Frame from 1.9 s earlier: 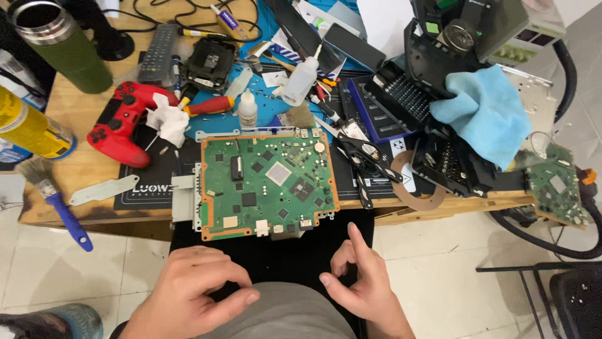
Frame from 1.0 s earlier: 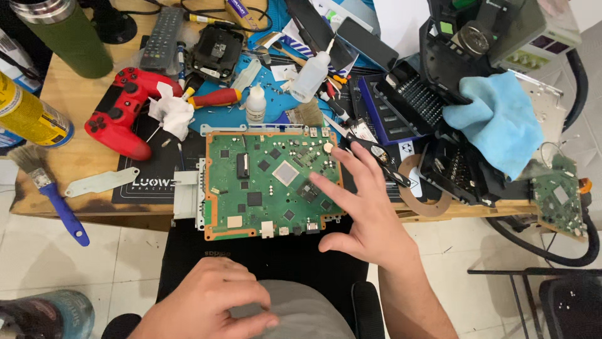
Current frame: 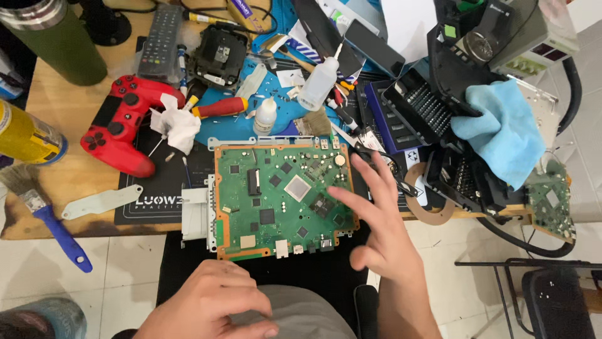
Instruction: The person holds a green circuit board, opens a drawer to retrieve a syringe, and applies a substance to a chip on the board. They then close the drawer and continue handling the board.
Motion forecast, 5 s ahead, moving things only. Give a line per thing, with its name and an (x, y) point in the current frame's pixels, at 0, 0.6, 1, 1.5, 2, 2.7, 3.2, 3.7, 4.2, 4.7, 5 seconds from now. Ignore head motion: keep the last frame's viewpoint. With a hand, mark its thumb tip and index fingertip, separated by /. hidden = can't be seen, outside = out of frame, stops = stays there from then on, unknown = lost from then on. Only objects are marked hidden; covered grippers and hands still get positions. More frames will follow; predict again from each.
left hand: (282, 331)/(265, 321) outside/(277, 331) outside/(281, 333) (296, 338)/(278, 331) outside outside (291, 329)/(266, 324) (347, 297)/(335, 288) (421, 325)/(418, 312) (492, 301)/(502, 265) (451, 313)/(460, 284)
right hand: (359, 270)/(330, 196) (350, 279)/(335, 213) (349, 283)/(336, 207) (503, 338)/(419, 237) (479, 328)/(390, 235) outside/(380, 245) outside/(403, 242) outside/(466, 276) outside outside outside/(566, 307)

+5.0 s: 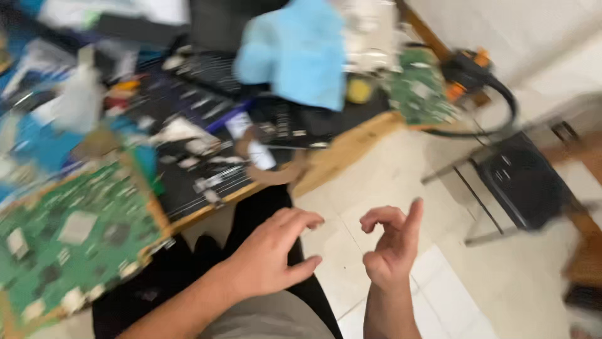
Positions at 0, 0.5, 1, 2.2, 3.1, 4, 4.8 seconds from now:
green circuit board with orange border: (64, 240) (64, 240) (65, 244) outside outside outside outside
left hand: (319, 265)/(323, 230) (146, 321)/(153, 290) (100, 293)/(136, 282) outside outside outside outside
right hand: (371, 268)/(420, 205) (226, 299)/(231, 215) (219, 298)/(226, 215) (118, 303)/(99, 233) (119, 301)/(90, 233) (160, 279)/(139, 208) (72, 326)/(34, 246)

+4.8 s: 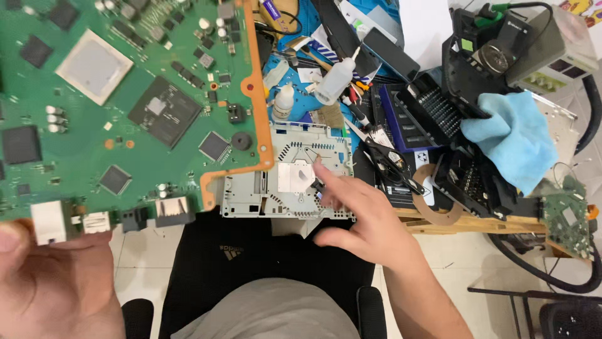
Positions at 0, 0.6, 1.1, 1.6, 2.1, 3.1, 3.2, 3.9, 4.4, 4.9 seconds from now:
green circuit board with orange border: (75, 99) (51, 94) (45, 102) (34, 101) (50, 104) (270, 162) (273, 165) (270, 163) (130, 116) (260, 163)
left hand: (13, 234)/(36, 198) outside outside outside outside (220, 224)/(228, 229) (224, 226)/(232, 231) (215, 221)/(221, 222) (90, 218)/(85, 222) (210, 228)/(207, 213)
right hand: (319, 245)/(317, 174) (214, 98)/(222, 90) (224, 95)/(221, 96) (202, 86)/(196, 82) (233, 113)/(236, 116) (370, 269)/(369, 200) (368, 272)/(369, 199) (368, 263)/(371, 193) (388, 251)/(388, 196) (364, 264)/(371, 199)

